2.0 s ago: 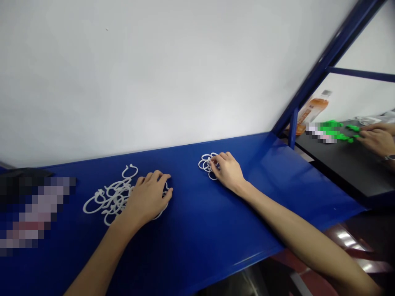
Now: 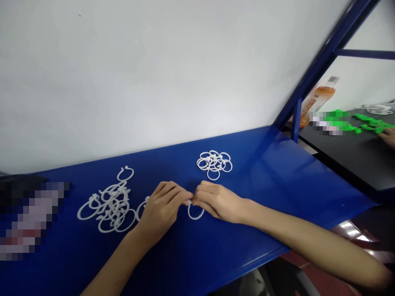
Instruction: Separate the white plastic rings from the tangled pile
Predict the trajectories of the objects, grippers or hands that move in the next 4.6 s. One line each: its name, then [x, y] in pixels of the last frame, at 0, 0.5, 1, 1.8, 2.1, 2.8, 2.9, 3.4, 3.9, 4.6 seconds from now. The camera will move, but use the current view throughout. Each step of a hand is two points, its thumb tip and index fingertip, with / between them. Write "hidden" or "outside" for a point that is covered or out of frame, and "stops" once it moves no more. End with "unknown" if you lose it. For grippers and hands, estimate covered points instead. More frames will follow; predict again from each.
white plastic ring: [196, 210] [220, 157] hidden hidden hidden hidden hidden hidden hidden hidden
white plastic ring: hidden [158, 206] [158, 206] [167, 196] [173, 193] [192, 197] [194, 203] [197, 197] [214, 168] hidden
white plastic ring: hidden hidden [148, 216] [165, 194] [168, 195] [168, 196] [168, 196] [168, 196] [170, 199] [188, 200]
left hand: [183, 195]/[190, 199] [162, 194]/[166, 187] [147, 206]/[162, 189] [166, 185]/[166, 186] [171, 182]/[168, 187] [185, 192]/[186, 191] [185, 192]/[187, 196] [187, 195]/[183, 187] [171, 190]/[175, 186] [186, 194]/[190, 195]
right hand: [193, 204]/[195, 207] [217, 154]/[213, 153] [218, 152]/[216, 148] [209, 169]/[212, 170] [204, 174]/[202, 172] [196, 191]/[192, 189] [194, 197]/[194, 198] [197, 194]/[194, 194] [209, 167]/[208, 164] [192, 199]/[189, 188]

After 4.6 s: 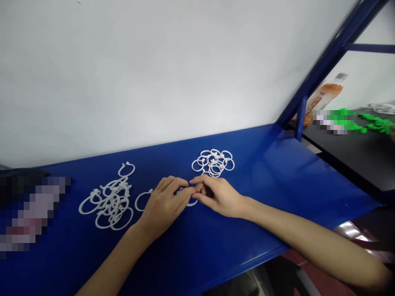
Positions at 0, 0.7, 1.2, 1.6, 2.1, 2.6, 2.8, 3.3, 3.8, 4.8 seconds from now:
white plastic ring: [190, 197] [194, 205] [196, 210] [227, 163] [224, 169] hidden hidden hidden hidden hidden
white plastic ring: [144, 201] [144, 201] [144, 201] [146, 199] [149, 196] [146, 198] [152, 195] [189, 191] [192, 211] [224, 154]
left hand: [188, 191]/[192, 192] [185, 189]/[190, 195] [190, 193]/[190, 200] [163, 192]/[171, 178] [154, 192]/[165, 180] [147, 196]/[161, 178] [153, 187]/[161, 174] [182, 184]/[181, 187] [192, 199]/[187, 194] [149, 170]/[142, 163]
right hand: [194, 196]/[191, 184] [197, 199]/[197, 205] [198, 204]/[196, 206] [225, 158]/[223, 160] [226, 165]/[220, 164] [226, 159]/[218, 156] [214, 166]/[208, 162] [191, 200]/[195, 189] [196, 203]/[193, 206] [221, 149]/[218, 148]

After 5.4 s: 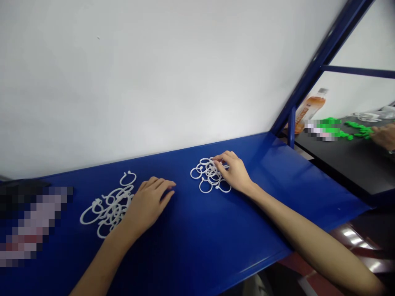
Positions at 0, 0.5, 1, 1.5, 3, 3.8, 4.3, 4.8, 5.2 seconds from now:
white plastic ring: [128, 179] [151, 180] [194, 198] [198, 203] hidden hidden hidden hidden hidden
left hand: [171, 190]/[175, 187] [156, 184]/[153, 186] [197, 206]/[193, 212] [192, 199]/[191, 199] [176, 186]/[168, 178] [171, 190]/[174, 181] [162, 195]/[165, 180] [161, 194]/[164, 180] [162, 193]/[166, 183]
right hand: [216, 161]/[214, 162] [212, 166]/[210, 167] [196, 197]/[200, 197] [198, 196]/[194, 195] [211, 176]/[208, 177] [214, 176]/[216, 177] [211, 177]/[213, 177] [208, 181]/[209, 181] [206, 182]/[208, 183]

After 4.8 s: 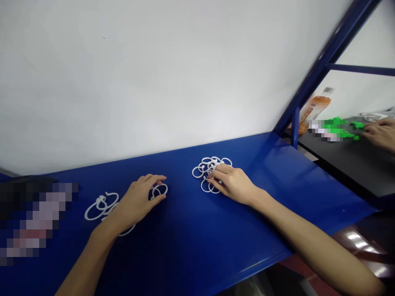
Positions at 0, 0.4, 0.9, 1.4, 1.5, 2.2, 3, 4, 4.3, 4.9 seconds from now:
white plastic ring: [160, 191] [157, 189] [165, 180] [179, 188] [190, 190] [200, 199] [204, 193] [196, 206] [195, 208] [197, 210]
white plastic ring: [154, 195] [152, 194] [158, 184] [176, 182] [182, 185] [199, 211] hidden [180, 201] hidden hidden
left hand: [163, 192]/[166, 179] [164, 191]/[168, 181] [168, 182]/[169, 177] [174, 183]/[173, 186] [179, 187]/[179, 190] [195, 200]/[201, 203] [195, 201]/[196, 195] [184, 194]/[190, 187] [179, 194]/[192, 195] [183, 195]/[193, 199]
right hand: [210, 180]/[210, 180] [208, 182]/[210, 182] [208, 183]/[210, 183] [206, 187]/[203, 185] [204, 191]/[199, 184] [206, 194]/[196, 188] [206, 186]/[213, 193] [199, 203]/[201, 206] stops

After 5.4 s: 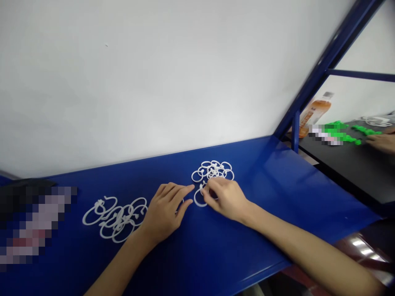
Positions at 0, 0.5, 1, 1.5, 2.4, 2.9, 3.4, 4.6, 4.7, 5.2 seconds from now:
white plastic ring: [201, 197] [214, 176] hidden hidden hidden hidden hidden hidden hidden hidden
white plastic ring: hidden [176, 204] [191, 201] [193, 215] [224, 166] hidden hidden hidden hidden hidden
white plastic ring: hidden hidden hidden hidden hidden [166, 200] [173, 206] [194, 200] [192, 201] [194, 221]
left hand: [187, 199]/[194, 190] [179, 209]/[179, 194] [190, 209]/[191, 188] [188, 201]/[189, 208] [165, 190]/[163, 186] [160, 195]/[167, 186] [176, 205]/[177, 197] [185, 202]/[186, 196] [185, 202]/[185, 198] [187, 209]/[188, 212]
right hand: [205, 190]/[209, 194] [211, 170]/[216, 173] [197, 199]/[196, 197] [195, 209]/[197, 212] [222, 164]/[217, 159] [220, 163]/[217, 158] [201, 194]/[195, 188] [195, 212]/[190, 202] [199, 208]/[189, 202] [194, 214]/[196, 215]

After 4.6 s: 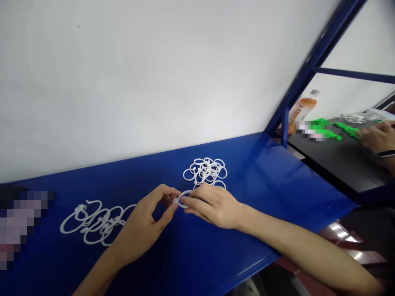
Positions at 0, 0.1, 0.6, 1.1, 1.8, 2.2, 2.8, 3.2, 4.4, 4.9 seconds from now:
white plastic ring: [186, 199] [184, 200] [187, 221] [183, 222] [223, 179] hidden hidden hidden hidden hidden
white plastic ring: [130, 215] [130, 215] [130, 215] [130, 215] [131, 212] [132, 211] [159, 202] [176, 202] [173, 221] [176, 225]
left hand: [177, 201]/[178, 195] [176, 201]/[177, 197] [178, 208]/[180, 211] [172, 205]/[178, 205] [155, 195]/[149, 187] [137, 212]/[140, 193] [166, 202]/[169, 182] [177, 206]/[177, 187] [170, 205]/[168, 207] [170, 213]/[169, 210]
right hand: [187, 211]/[181, 201] [191, 207]/[181, 201] [186, 213]/[189, 214] [183, 214]/[187, 215] [223, 177]/[222, 179] [226, 172]/[224, 177] [217, 177]/[212, 174] [183, 191]/[182, 189] [176, 211]/[181, 213] [177, 212]/[177, 214]

